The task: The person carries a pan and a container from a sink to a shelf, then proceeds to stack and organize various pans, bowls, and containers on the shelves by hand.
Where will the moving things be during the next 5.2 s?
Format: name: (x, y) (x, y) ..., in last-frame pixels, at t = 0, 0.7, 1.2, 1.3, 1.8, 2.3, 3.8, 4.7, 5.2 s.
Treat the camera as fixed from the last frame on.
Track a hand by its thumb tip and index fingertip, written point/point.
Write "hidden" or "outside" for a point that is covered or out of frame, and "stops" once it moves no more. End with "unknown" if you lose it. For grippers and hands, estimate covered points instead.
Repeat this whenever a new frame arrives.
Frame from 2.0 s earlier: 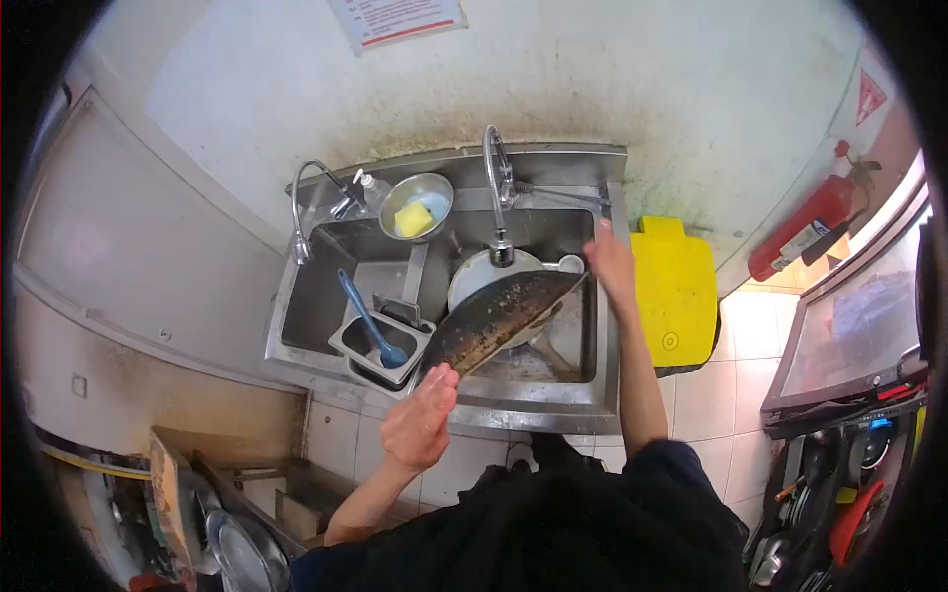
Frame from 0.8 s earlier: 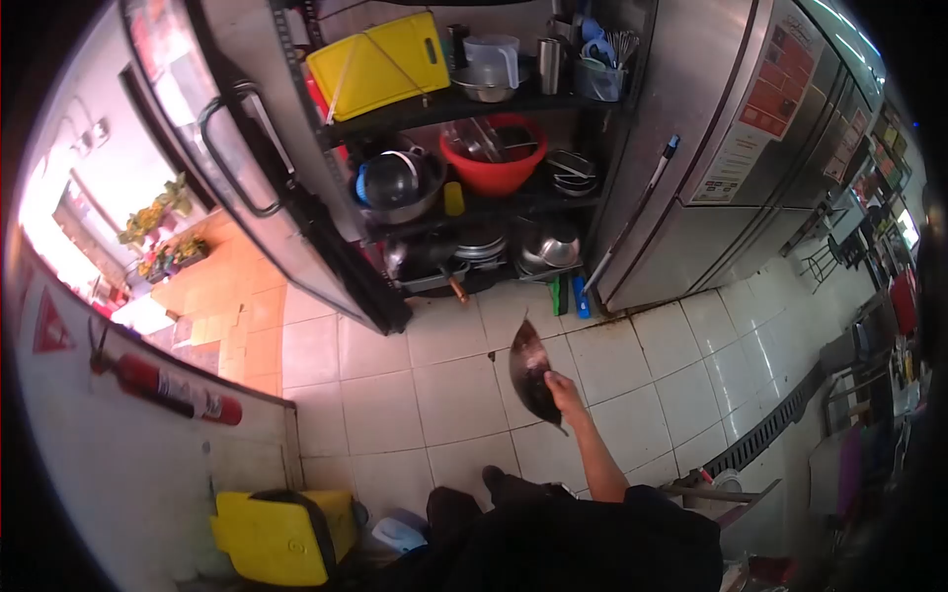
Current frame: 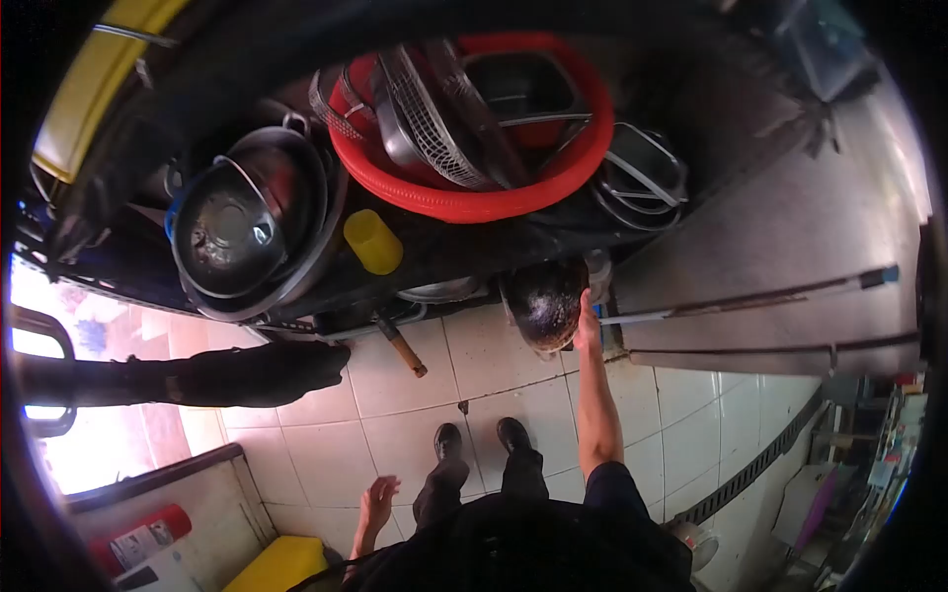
blackened wok: (544, 303) (558, 291) stops
narrow steel food pan: hidden hidden hidden hidden hidden hidden hidden outside (616, 519)
square steel food pan: hidden hidden hidden hidden hidden hidden hidden outside (611, 471)
steel pan lid: hidden hidden hidden hidden hidden hidden hidden outside (744, 429)
left hand: (390, 482)/(394, 479) (430, 558)/(438, 558) outside outside outside unknown
right hand: (587, 293)/(575, 293) (595, 317)/(593, 320) (482, 524)/(490, 514) (455, 555)/(464, 545) unknown

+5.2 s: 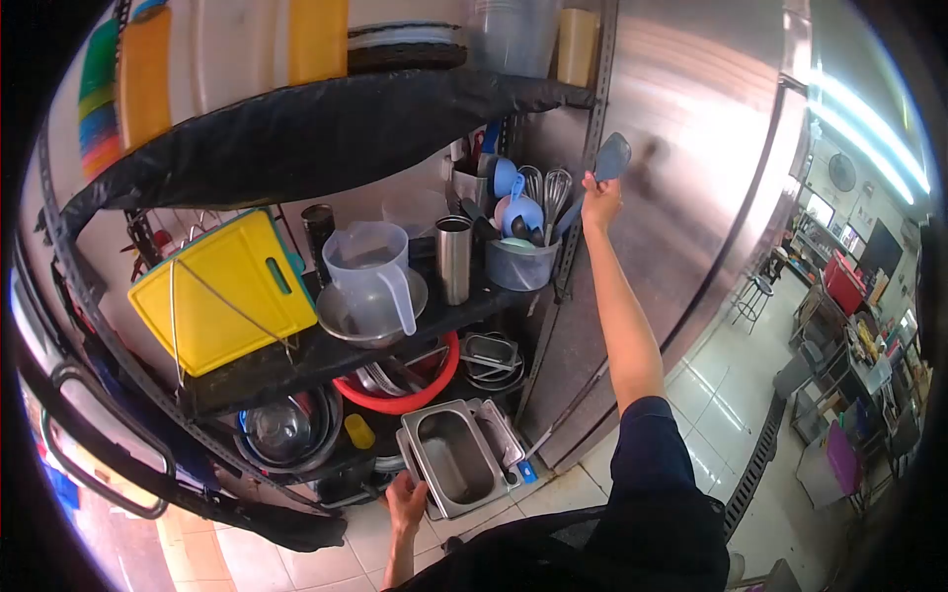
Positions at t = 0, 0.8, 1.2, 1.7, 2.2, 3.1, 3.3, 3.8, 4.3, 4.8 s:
narrow steel food pan: (453, 459) (477, 407) (473, 415) (397, 511) (357, 532) (500, 339) (490, 356) stops
square steel food pan: (468, 466) (486, 420) (487, 426) (413, 510) (372, 529) (445, 461) (438, 462) (451, 445) (451, 455) (430, 468)
steel pan lid: (501, 432) (511, 378) (528, 329) (390, 408) (313, 445) hidden hidden hidden hidden hidden
black ladle: hidden hidden hidden hidden hidden (440, 442) (431, 445) (438, 434) (628, 213) hidden
left hand: (420, 485)/(419, 485) (456, 435)/(452, 444) (455, 437)/(449, 447) (390, 531)/(392, 538) (351, 550)/(356, 557) (429, 471)/(425, 478) (424, 478)/(421, 484) (437, 456)/(430, 462) (436, 468)/(430, 476) (414, 486)/(412, 494)
right hand: (586, 176)/(597, 175) (530, 309)/(541, 312) (538, 316)/(544, 315) (405, 405)/(408, 399) (319, 431)/(324, 434) (510, 347)/(506, 343) (496, 350)/(491, 341) (445, 433)/(440, 414) (626, 200)/(622, 196) (521, 212)/(526, 208)

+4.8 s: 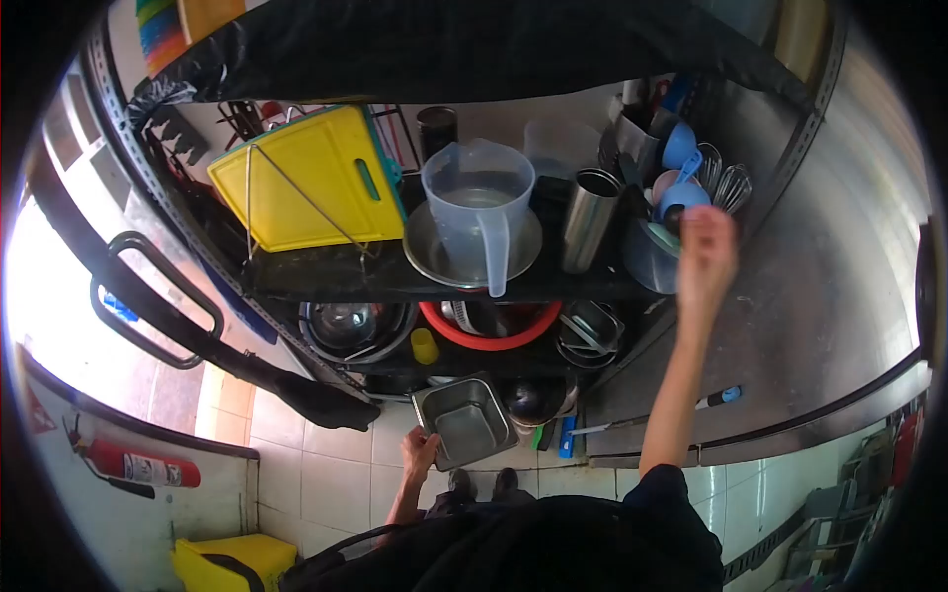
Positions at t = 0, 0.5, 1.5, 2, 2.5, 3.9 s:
square steel food pan: (465, 422) (445, 432) (336, 385) (320, 394) (345, 359) (485, 229)
clear plastic measuring jug: (478, 207) (501, 179) hidden hidden hidden hidden
shallow steel bowl: (472, 244) (472, 244) (472, 244) (472, 244) (471, 236) (600, 431)
left hand: (435, 437)/(429, 443) (410, 448)/(405, 457) (301, 400)/(300, 404) (278, 391)/(278, 395) (295, 360)/(298, 366) (554, 350)/(552, 346)
right hand: (685, 216)/(693, 211) (521, 238)/(521, 252) unknown

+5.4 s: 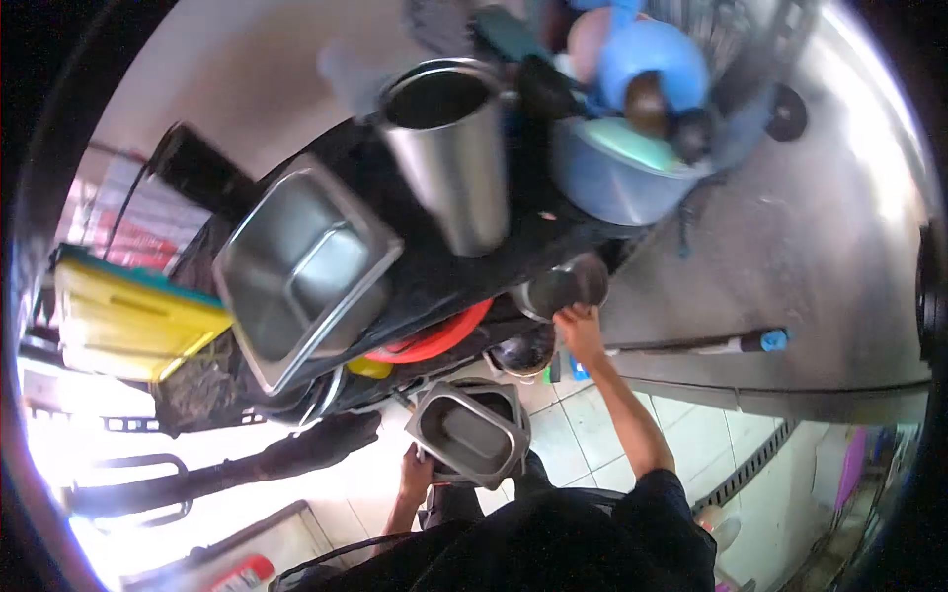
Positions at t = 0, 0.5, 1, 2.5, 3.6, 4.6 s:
narrow steel food pan: (464, 434) (422, 442) (409, 483) (268, 250) (205, 175) (263, 276)
square steel food pan: (307, 271) (307, 271) (307, 271) (307, 271) (185, 305) (268, 350)
shallow steel bowl: (561, 286) (536, 295) stops
stack of narrow steel food pans: (465, 440) (426, 449) (414, 488) (290, 273) (195, 273) (268, 330)
square steel food pan: (489, 414) (451, 407) (442, 417) (403, 466) (256, 458) (333, 389)
steel mixing bowl: (474, 437) (449, 438) (441, 461) (397, 492) (253, 525) (320, 433)
left hand: (431, 456)/(429, 439) (417, 461)/(409, 443) (412, 479)/(405, 463) (386, 500)/(380, 482) (186, 478)/(181, 446) (168, 353)/(200, 335)
right hand: (564, 330)/(562, 325) (465, 413)/(476, 396) (442, 464)/(453, 452) (410, 481)/(422, 420) (253, 205)/(294, 173) (296, 303)/(327, 262)

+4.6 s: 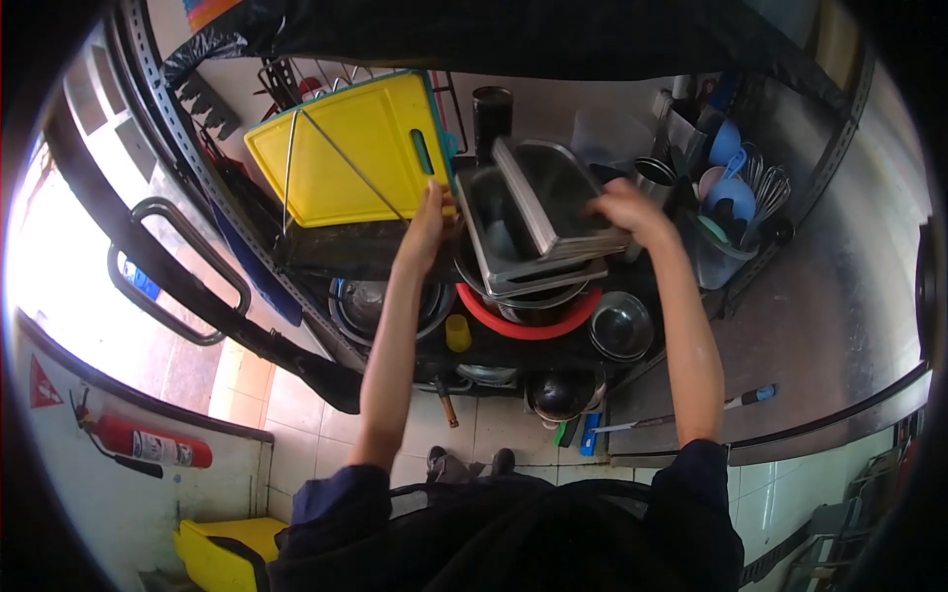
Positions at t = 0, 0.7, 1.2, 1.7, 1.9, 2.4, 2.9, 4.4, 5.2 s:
narrow steel food pan: (560, 192) (547, 206) (537, 185) (538, 193) (538, 193) (538, 193) hidden hidden hidden
square steel food pan: (518, 229) (505, 250) (509, 219) (504, 222) (504, 222) (504, 222) hidden hidden hidden
stack of narrow steel food pans: (557, 212) (537, 223) (535, 206) (535, 210) (535, 210) (535, 210) hidden hidden hidden
square steel food pan: (533, 274) (509, 271) (509, 240) (504, 236) (504, 236) (504, 236) hidden hidden hidden
steel mixing bowl: (526, 284) (500, 301) (463, 390) (572, 385) (623, 347) (625, 338) stops
stack of steel bowls with blue colander: (373, 305) (373, 305) (373, 305) (373, 305) (373, 305) (373, 305) (370, 298) (487, 448) (505, 433)
left hand: (438, 189)/(455, 200) (449, 288)/(451, 287) (415, 385)/(419, 378) (537, 372)/(538, 368) (552, 366)/(550, 364) (354, 312)/(342, 310) (348, 310)/(336, 308) (450, 434)/(450, 428) (487, 430)/(483, 426)
right hand: (585, 208)/(593, 206) (575, 200)/(578, 192) (559, 188)/(562, 203) (607, 395)/(623, 383) (641, 367)/(653, 364) (639, 340)/(637, 348) (415, 311)/(425, 293) (519, 464)/(525, 449) (529, 443)/(529, 438)

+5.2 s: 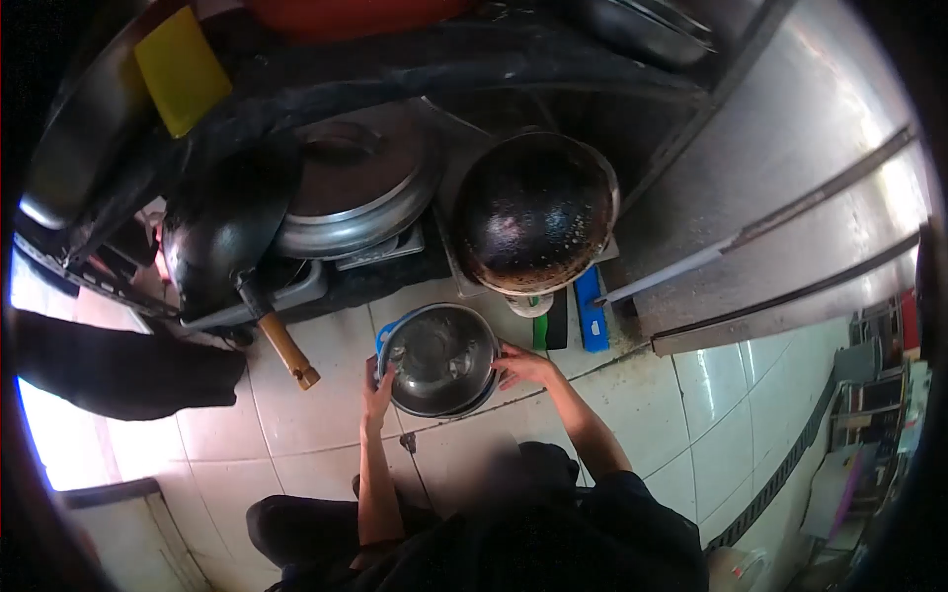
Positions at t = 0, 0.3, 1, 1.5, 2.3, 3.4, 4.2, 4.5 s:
blackened wok: (533, 213) (533, 213) (533, 213) (512, 193) (530, 210) (541, 225) stops
steel mixing bowl: (644, 27) (644, 27) (644, 27) (644, 27) (644, 27) (644, 27) (637, 11) (668, 38)
stack of steel bowls with blue colander: (438, 360) (444, 367) (453, 374) (453, 374) (453, 374) (484, 389) (477, 391) (466, 391)
deep steel bowl: hidden hidden (600, 184) (602, 176) (576, 407) (494, 388) (481, 390) (466, 390)
left hand: (392, 366)/(385, 359) (393, 355)/(386, 354) (507, 334)/(485, 301) (528, 291)/(536, 242) (547, 298)/(568, 265) (448, 412)/(447, 406) (433, 407)/(425, 403) (420, 403)/(412, 401)
right hand: (495, 364)/(490, 352) (589, 306)/(584, 302) (613, 214)/(599, 221) (666, 203)/(641, 196) (554, 448)/(559, 443) (550, 382)/(549, 379) (692, 25)/(696, 32) (742, 48)/(734, 57)

